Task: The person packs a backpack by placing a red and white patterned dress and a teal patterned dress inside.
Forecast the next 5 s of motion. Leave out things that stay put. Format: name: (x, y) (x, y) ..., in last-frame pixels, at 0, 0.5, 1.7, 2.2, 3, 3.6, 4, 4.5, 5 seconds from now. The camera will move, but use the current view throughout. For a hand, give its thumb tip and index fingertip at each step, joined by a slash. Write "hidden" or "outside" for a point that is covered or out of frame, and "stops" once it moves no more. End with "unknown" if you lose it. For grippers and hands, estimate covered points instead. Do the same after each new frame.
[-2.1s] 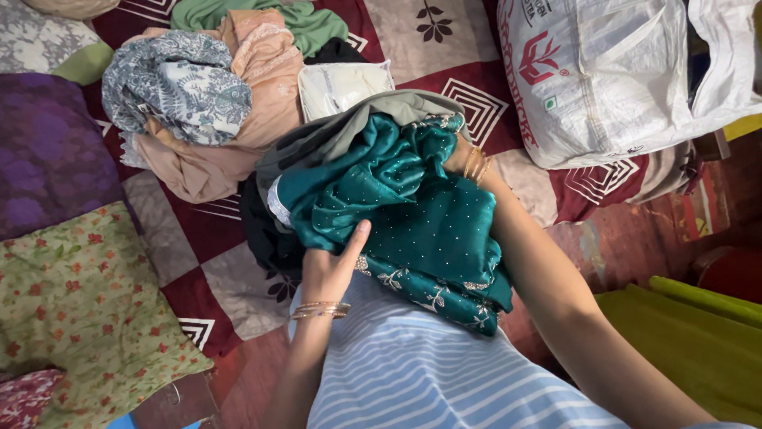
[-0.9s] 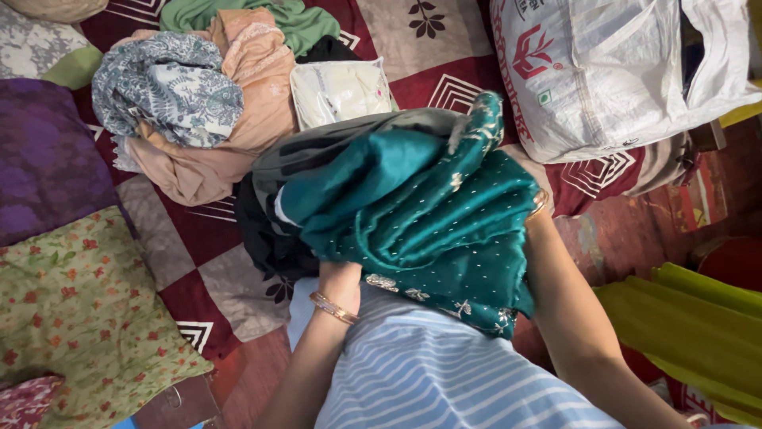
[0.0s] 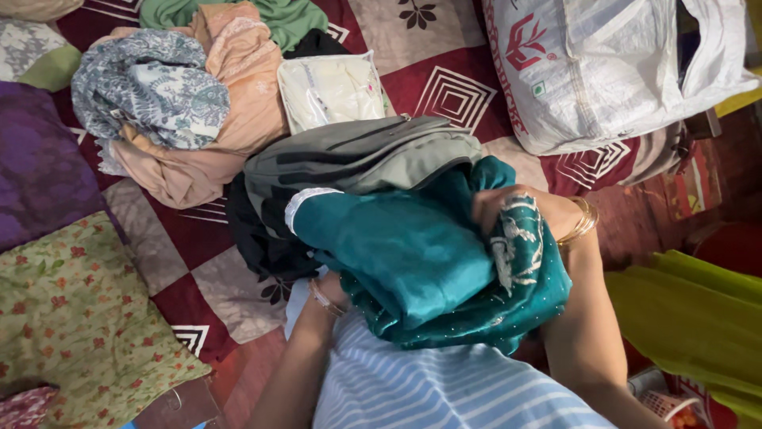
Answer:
teal dotted cloth with embroidered border: (500, 286) (464, 284) (426, 296) (464, 245) (450, 240) (448, 240) (448, 236) (473, 216) (456, 226)
teal dress with silver embroidery: (393, 250) (378, 222) (352, 185) (386, 108) (364, 124) (356, 124) (355, 120) (293, 150) (314, 198)
left hand: (375, 274)/(388, 256) (366, 239)/(371, 221) (344, 230)/(347, 212) (363, 224)/(364, 201) (402, 235)/(392, 181) (397, 240)/(389, 193) (392, 233)/(399, 203) (393, 205)/(401, 170) (361, 252)/(378, 219)
right hand: (509, 253)/(489, 240) (486, 234)/(466, 202) (480, 231)/(465, 207) (526, 196)/(514, 158) (468, 202)/(489, 143) (493, 244)/(483, 179) (478, 258)/(465, 195) (541, 217)/(513, 183) (502, 215)/(489, 174)

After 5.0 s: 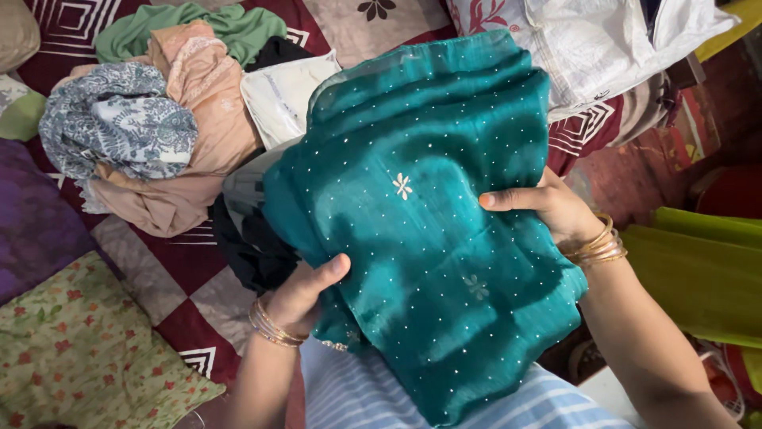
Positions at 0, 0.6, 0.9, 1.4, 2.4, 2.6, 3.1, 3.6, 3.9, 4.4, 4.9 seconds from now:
teal dotted cloth with embroidered border: (441, 220) (450, 231) (455, 226) (440, 211) (384, 196) (395, 178) (394, 169) (426, 166) (408, 187) (414, 167) (462, 152)
teal dress with silver embroidery: (292, 209) (303, 196) (311, 196) (297, 183) (253, 182) (261, 186) (286, 196) (325, 216) (305, 206) (319, 217) (328, 204)
left hand: (344, 260)/(361, 222) (375, 251)/(381, 210) (383, 247)/(383, 208) (373, 232)/(370, 198) (327, 224)/(322, 183) (333, 216)/(324, 175) (336, 211)/(335, 181) (327, 214)/(320, 181) (355, 240)/(344, 191) (346, 223)/(335, 193) (316, 218)/(309, 183)
right hand: (487, 203)/(471, 161) (493, 228)/(473, 179) (493, 222)/(478, 177) (480, 208)/(468, 145) (430, 160)/(468, 73) (352, 226)/(355, 150) (344, 265)/(388, 148) (440, 208)/(410, 171) (407, 207)/(399, 174) (412, 248)/(396, 174) (499, 172)/(478, 137)

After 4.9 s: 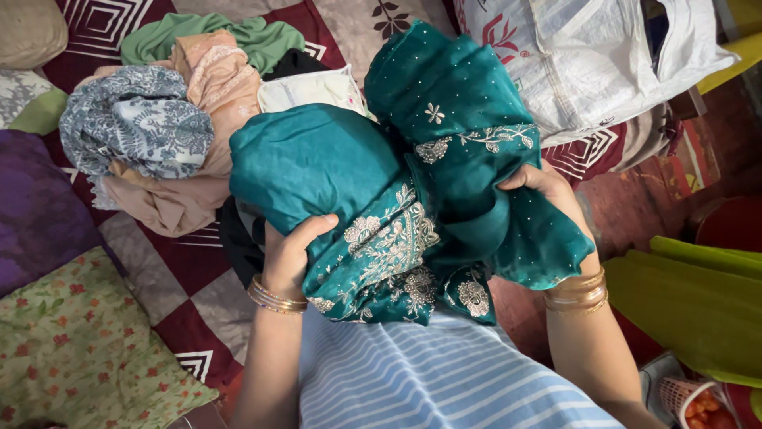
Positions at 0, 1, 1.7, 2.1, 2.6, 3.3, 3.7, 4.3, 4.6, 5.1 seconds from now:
teal dotted cloth with embroidered border: (470, 161) (425, 175) (381, 175) (161, 215) (73, 221) (178, 234) (251, 223) (309, 226) stops
teal dress with silver embroidery: (339, 209) (325, 214) (279, 237) (150, 325) (169, 319) (155, 311) (181, 289) stops
left hand: (329, 219)/(323, 186) (362, 255)/(335, 189) (310, 258)/(284, 219) (150, 355)/(138, 323) (123, 334)/(137, 313) (192, 283)/(217, 253) (244, 270)/(255, 252) (289, 250)/(293, 240) (318, 253)/(290, 239) (282, 250)/(281, 230)
right hand: (505, 180)/(485, 148) (425, 220)/(407, 211) (408, 199)/(386, 184) (165, 166)/(143, 154) (74, 199)/(61, 190) (126, 232)/(121, 230) (211, 196)/(216, 192) (341, 219)/(332, 183) (327, 219)/(318, 178) (344, 204)/(335, 179)

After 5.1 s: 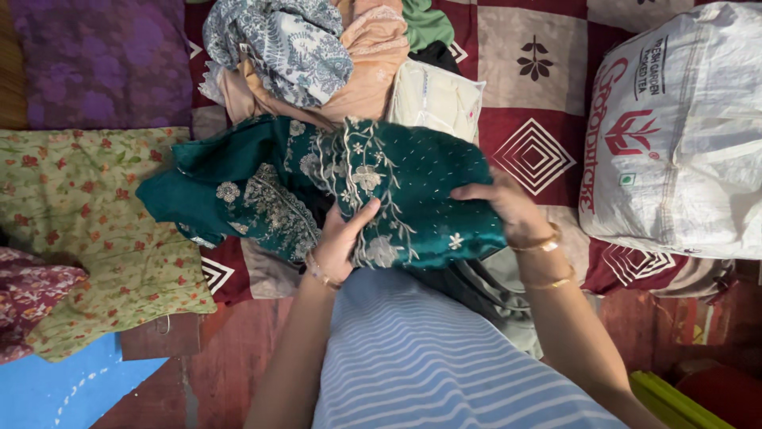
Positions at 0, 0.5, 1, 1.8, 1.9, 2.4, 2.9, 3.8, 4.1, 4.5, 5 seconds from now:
teal dotted cloth with embroidered border: (411, 193) (420, 210) (428, 213) (565, 203) (575, 217) (619, 241) (591, 234) (489, 203) (520, 214) (480, 253) (448, 250)
grey backpack: (482, 286) (482, 286) (482, 286) (454, 227) (452, 221) (466, 223) (429, 179) (405, 206) (409, 199) (429, 212) (424, 210)
left hand: (373, 205)/(373, 186) (398, 236)/(384, 213) (406, 229)/(389, 192) (479, 257)/(474, 248) (505, 302)/(509, 279) (496, 238)/(505, 230) (334, 113)/(339, 86) (427, 173)/(415, 153) (409, 219)/(414, 191) (410, 221)/(414, 194) (402, 189)/(400, 161)
right hand: (457, 196)/(451, 167) (458, 212)/(454, 183) (453, 226)/(435, 190) (575, 206)/(575, 195) (589, 222)/(589, 205) (635, 261)/(634, 239) (603, 248)/(601, 225) (498, 179)/(494, 169) (540, 176)/(533, 163) (484, 212)/(474, 183) (453, 189)/(441, 176)

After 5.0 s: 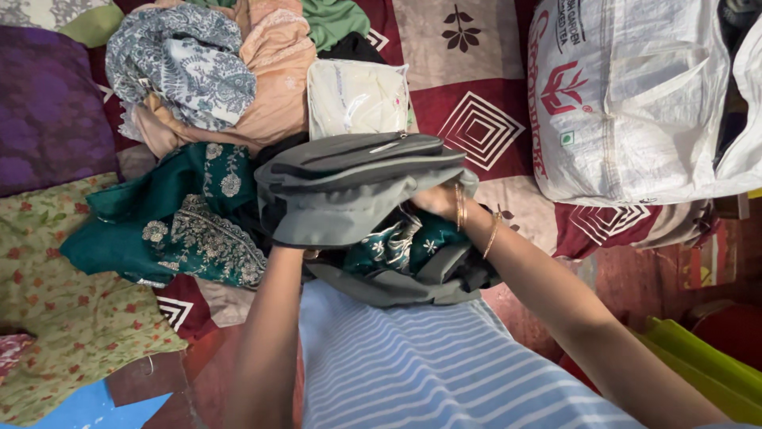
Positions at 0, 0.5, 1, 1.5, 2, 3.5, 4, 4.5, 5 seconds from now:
teal dotted cloth with embroidered border: (402, 242) (397, 241) (399, 237) (412, 243) (421, 241) (395, 263) (396, 268) (348, 245) (330, 206)
grey backpack: (363, 209) (368, 208) (364, 207) (372, 208) (370, 216) (338, 225) (345, 229) (333, 221) (337, 190)
left hand: (336, 193)/(331, 165) (343, 186)/(337, 161) (351, 179)/(343, 157) (343, 190)/(335, 172) (342, 199)/(337, 185) (326, 219)/(326, 214) (328, 220)/(325, 215) (268, 153)/(279, 148) (250, 104)/(273, 90)
right hand: (396, 181)/(386, 170) (400, 177)/(394, 156) (399, 183)/(388, 163) (407, 187)/(393, 155) (390, 196)/(380, 172) (372, 211)/(377, 201) (381, 224)/(389, 213) (374, 230)/(367, 211) (407, 324)/(424, 297)

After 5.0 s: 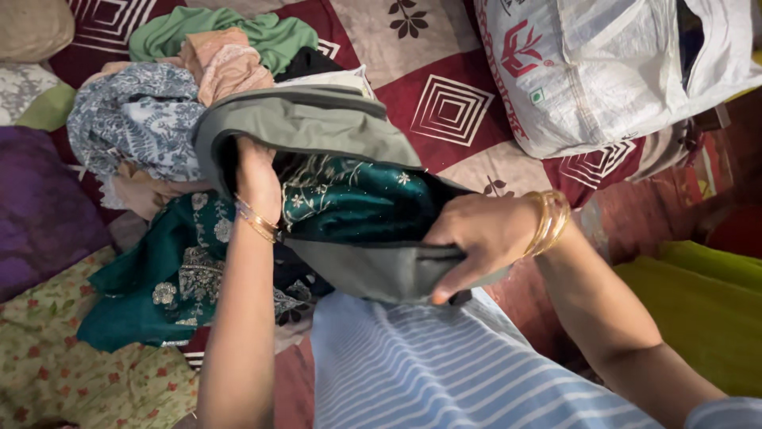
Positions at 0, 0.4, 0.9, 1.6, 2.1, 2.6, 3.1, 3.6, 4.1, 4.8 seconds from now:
teal dotted cloth with embroidered border: (357, 200) (357, 200) (343, 208) (384, 225) (377, 214) (368, 201) (346, 165) (340, 202) (350, 207) (360, 227)
grey backpack: (345, 197) (351, 217) (362, 213) (369, 219) (363, 219) (363, 211) (343, 200) (343, 205) (350, 211) (367, 224)
left hand: (240, 136)/(258, 116) (327, 175)/(329, 157) (371, 203)/(381, 190) (354, 240)/(353, 224) (370, 208)/(370, 181) (276, 104)/(285, 119) (260, 100)/(274, 96) (329, 156)/(311, 136) (345, 246)/(341, 199) (342, 259)/(343, 238)
right hand: (448, 307)/(457, 277) (333, 387)/(352, 338) (356, 294)/(389, 275) (405, 247)/(384, 193) (391, 202)/(386, 193) (352, 280)/(343, 223) (345, 212)/(347, 179) (357, 201)/(338, 182) (369, 184)/(354, 170) (369, 202)/(370, 185)

